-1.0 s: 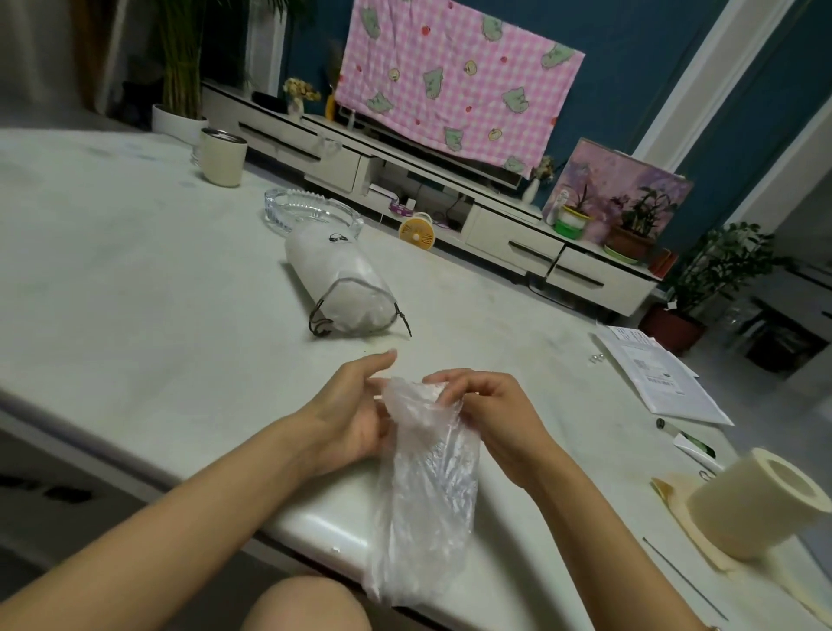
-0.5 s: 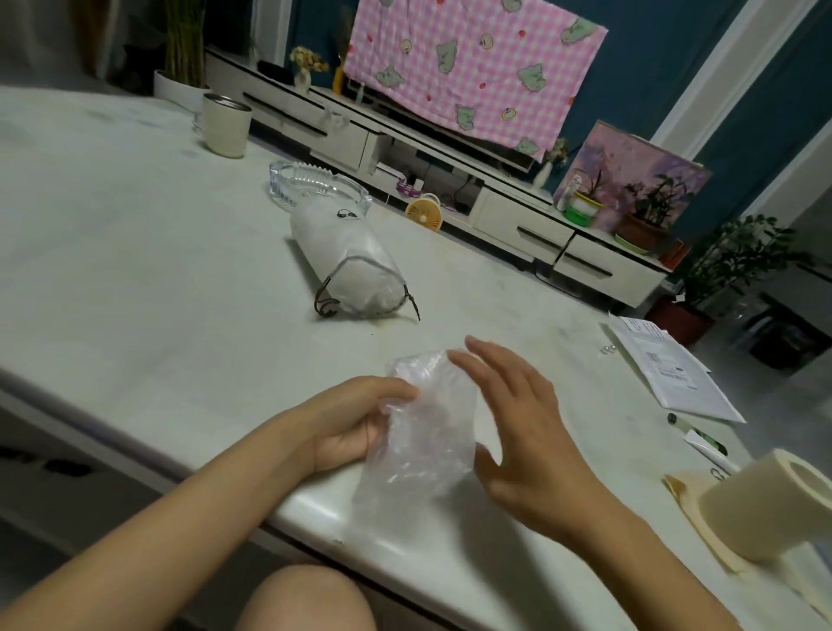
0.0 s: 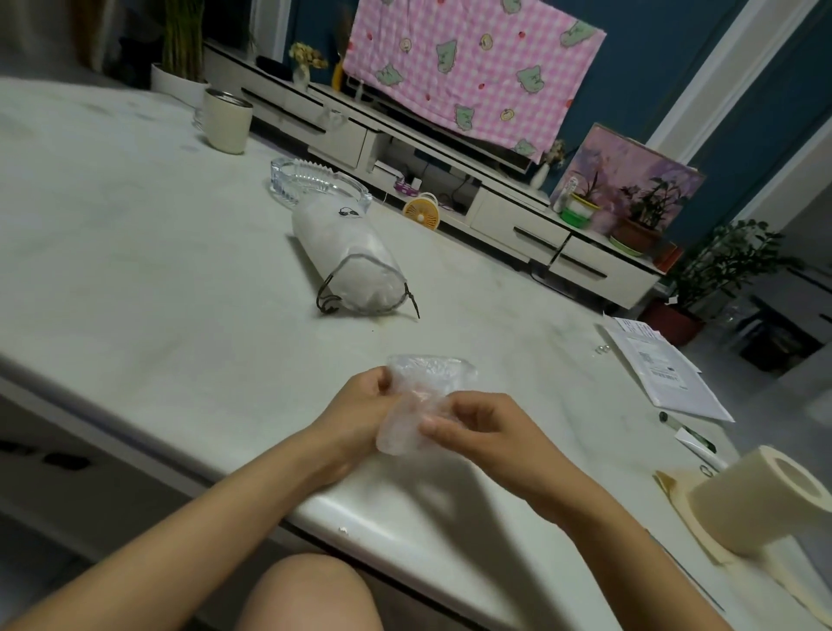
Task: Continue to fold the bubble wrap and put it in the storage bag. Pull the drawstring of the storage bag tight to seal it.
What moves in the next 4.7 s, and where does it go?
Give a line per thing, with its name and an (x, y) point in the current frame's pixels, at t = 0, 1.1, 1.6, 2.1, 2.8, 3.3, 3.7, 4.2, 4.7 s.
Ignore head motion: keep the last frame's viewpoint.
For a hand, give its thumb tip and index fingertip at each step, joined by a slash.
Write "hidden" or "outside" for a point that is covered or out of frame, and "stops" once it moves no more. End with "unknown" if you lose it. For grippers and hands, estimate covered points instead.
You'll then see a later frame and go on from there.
clear bubble wrap sheet: (424, 401) (442, 405) (439, 404) (416, 409) (433, 420) (423, 403) (405, 424) (430, 382) (417, 376)
left hand: (440, 407)/(430, 393) (425, 385)/(436, 387) (417, 411)/(427, 389) (391, 369)/(414, 381) (412, 410)/(400, 393) (410, 361)/(409, 361) (400, 371)/(418, 377) (407, 345)/(422, 363) (398, 361)/(403, 357)
right hand: (410, 424)/(421, 443) (435, 413)/(441, 395) (449, 428)/(418, 394) (458, 431)/(447, 442) (443, 391)/(438, 373) (420, 401)/(421, 407) (400, 450)/(395, 428) (421, 385)/(420, 383) (412, 382)/(441, 367)

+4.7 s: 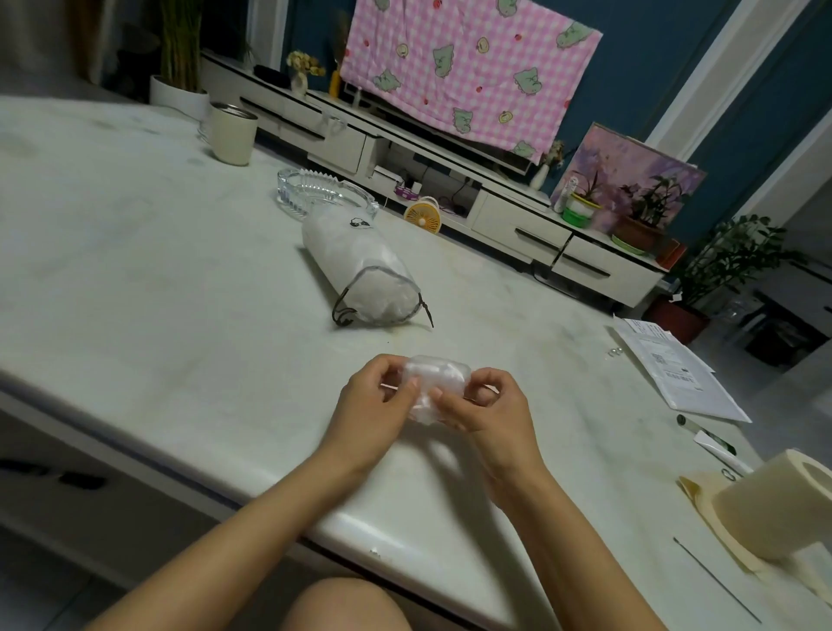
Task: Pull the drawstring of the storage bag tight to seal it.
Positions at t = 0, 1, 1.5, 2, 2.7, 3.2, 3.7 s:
clear bubble wrap sheet: (435, 388) (621, 193) (441, 246) hidden hidden hidden hidden
white drawstring storage bag with bear print: (360, 265) (398, 335) (380, 386) (375, 411) (373, 389) (359, 389) (417, 249)
left hand: (416, 373)/(421, 369) (389, 171)/(390, 216) (369, 208)/(366, 253) (364, 231)/(383, 236) (340, 202)/(331, 248) (230, 213)/(192, 243) (241, 183)/(215, 197)
right hand: (430, 394)/(459, 378) (601, 191)/(645, 170) (426, 166)/(383, 218) (320, 191)/(353, 312) (493, 290)/(478, 340) (575, 282)/(569, 306) (598, 292)/(588, 313)

